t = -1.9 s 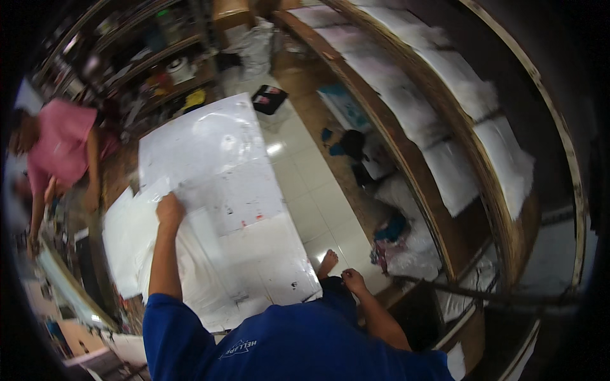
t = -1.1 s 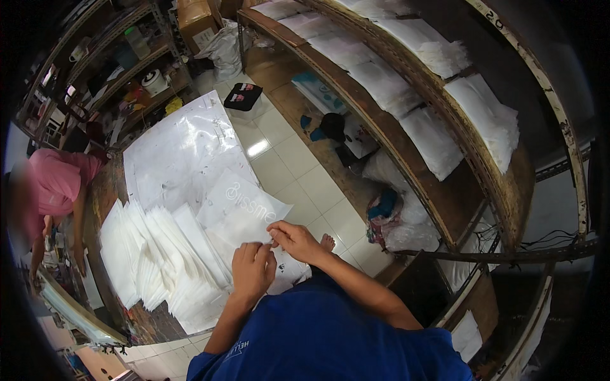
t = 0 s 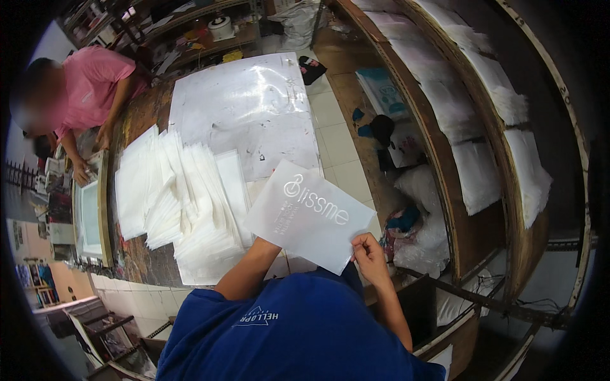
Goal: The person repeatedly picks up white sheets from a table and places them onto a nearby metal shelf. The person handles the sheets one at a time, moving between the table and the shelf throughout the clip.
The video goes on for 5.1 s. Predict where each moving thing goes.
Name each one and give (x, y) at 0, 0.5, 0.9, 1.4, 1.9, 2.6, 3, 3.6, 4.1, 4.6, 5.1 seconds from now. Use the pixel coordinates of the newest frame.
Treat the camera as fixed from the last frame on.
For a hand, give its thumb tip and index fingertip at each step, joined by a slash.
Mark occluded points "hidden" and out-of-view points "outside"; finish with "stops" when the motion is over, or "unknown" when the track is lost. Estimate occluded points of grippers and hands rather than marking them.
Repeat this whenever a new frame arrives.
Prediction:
translucent white printed plastic sheet: (310, 215) (309, 212) (311, 211) (312, 210) (341, 197) (366, 193) (378, 203) (425, 232) (520, 322) outside outside
translucent white printed plastic sheet: hidden hidden hidden hidden hidden (125, 167) (186, 133) hidden hidden (393, 196) (412, 242)
left hand: (292, 199)/(300, 190) (278, 192)/(294, 182) (278, 189)/(294, 180) (275, 188)/(294, 182) (265, 225)/(282, 224) (221, 197)/(223, 192) (214, 139)/(208, 143) (215, 108)/(211, 101) (283, 119)/(281, 111) (357, 185)/(363, 174) (390, 212)/(393, 202)
right hand: (356, 245)/(353, 244) (357, 239)/(355, 238) (362, 236)/(359, 235) (359, 224)/(358, 225) (382, 203)/(382, 199) (404, 202)/(409, 191) (414, 215)/(420, 206) (434, 219)/(435, 207) (554, 330)/(561, 316) unknown

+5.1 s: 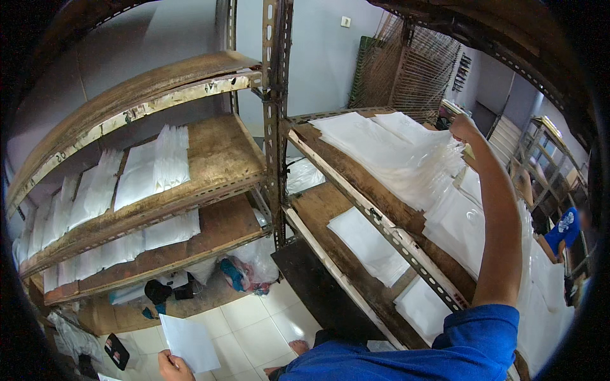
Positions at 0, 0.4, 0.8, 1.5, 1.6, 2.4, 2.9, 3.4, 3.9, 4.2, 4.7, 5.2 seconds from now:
translucent white printed plastic sheet: (190, 343) (172, 333) hidden hidden (96, 291) (397, 138) hidden hidden hidden hidden hidden hidden
translucent white printed plastic sheet: hidden hidden hidden hidden hidden hidden hidden hidden hidden hidden outside (199, 367)
left hand: (174, 357)/(169, 351) (188, 356)/(180, 349) (181, 375)/(172, 378) outside outside (198, 352)/(196, 348) (195, 366)/(192, 364) unknown
right hand: (450, 124)/(454, 124) (332, 89)/(326, 72) outside/(151, 372) (118, 273)/(123, 270) (171, 180)/(177, 179) (431, 143)/(436, 148) (279, 116)/(288, 111) (103, 327)/(107, 322) (165, 349)/(169, 350) (192, 338)/(196, 338) outside (168, 367)/(187, 362)

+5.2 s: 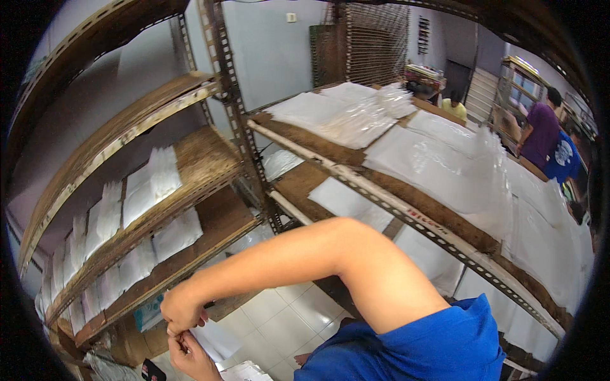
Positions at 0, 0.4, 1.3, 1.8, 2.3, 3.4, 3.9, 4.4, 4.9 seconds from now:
translucent white printed plastic sheet: (213, 340) (334, 155) (446, 131) (445, 129) hidden hidden hidden hidden hidden
left hand: (186, 330)/(181, 327) (229, 323)/(226, 318) (285, 322)/(280, 321) (292, 330)/(287, 328) (282, 363)/(273, 364) outside outside outside unknown
right hand: (179, 331)/(196, 327) (370, 94)/(363, 100) (480, 128)/(482, 131) (480, 114)/(483, 114) (377, 189)/(352, 178) (269, 329)/(271, 329) (288, 341)/(289, 341) (278, 348)/(280, 348) (289, 346)/(291, 345)

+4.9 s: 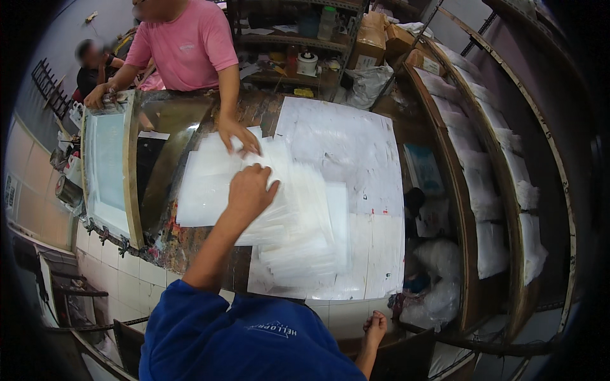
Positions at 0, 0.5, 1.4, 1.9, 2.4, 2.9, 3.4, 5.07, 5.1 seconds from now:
translucent white printed plastic sheet: (224, 167) (220, 181) outside hidden hidden hidden hidden hidden hidden
left hand: (275, 186)/(266, 180) (257, 191)/(251, 190) (396, 315)/(401, 312) (389, 319)/(392, 316) (382, 332)/(387, 327) (359, 335)/(359, 324) (328, 300)/(327, 290) (389, 371)/(376, 380) (389, 370)/(376, 379)
right hand: (377, 312)/(375, 313) (377, 308)/(375, 307) (485, 355)/(487, 348) unknown

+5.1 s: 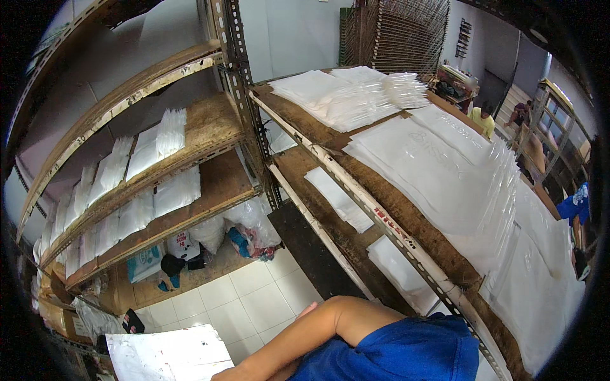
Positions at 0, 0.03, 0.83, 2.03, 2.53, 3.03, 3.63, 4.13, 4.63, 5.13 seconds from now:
translucent white printed plastic sheet: hidden hidden hidden hidden hidden hidden hidden outside outside (220, 371)
left hand: (288, 311)/(308, 311) (287, 311)/(308, 310) (310, 286)/(326, 282) (292, 288)/(306, 283) (293, 290)/(306, 285) (286, 301)/(300, 295) outside outside (253, 379)/(245, 376) (276, 380)/(270, 376)
right hand: outside outside outside outside outside outside outside outside (239, 373)/(236, 367) (262, 366)/(263, 364)

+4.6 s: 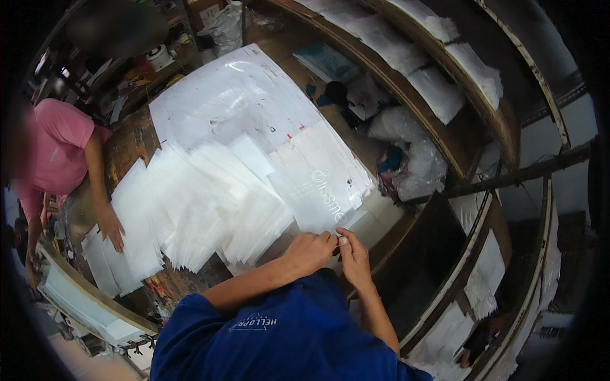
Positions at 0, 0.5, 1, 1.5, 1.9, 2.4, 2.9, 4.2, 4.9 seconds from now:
translucent white printed plastic sheet: (315, 195) (329, 215) (342, 226) (458, 205) (507, 353) outside outside hidden hidden
translucent white printed plastic sheet: hidden hidden hidden hidden hidden hidden hidden (157, 184) (300, 192)
left hand: (330, 252)/(329, 242) (334, 273)/(333, 264) (306, 268)/(305, 260) (299, 249)/(301, 243) (300, 247)/(300, 241) (300, 243)/(301, 236) (297, 243)/(299, 240) (185, 174)/(180, 171) (316, 240)/(318, 234)
right hand: (342, 239)/(340, 230) (350, 257)/(350, 255) (357, 266)/(358, 263) (440, 247)/(441, 236) unknown

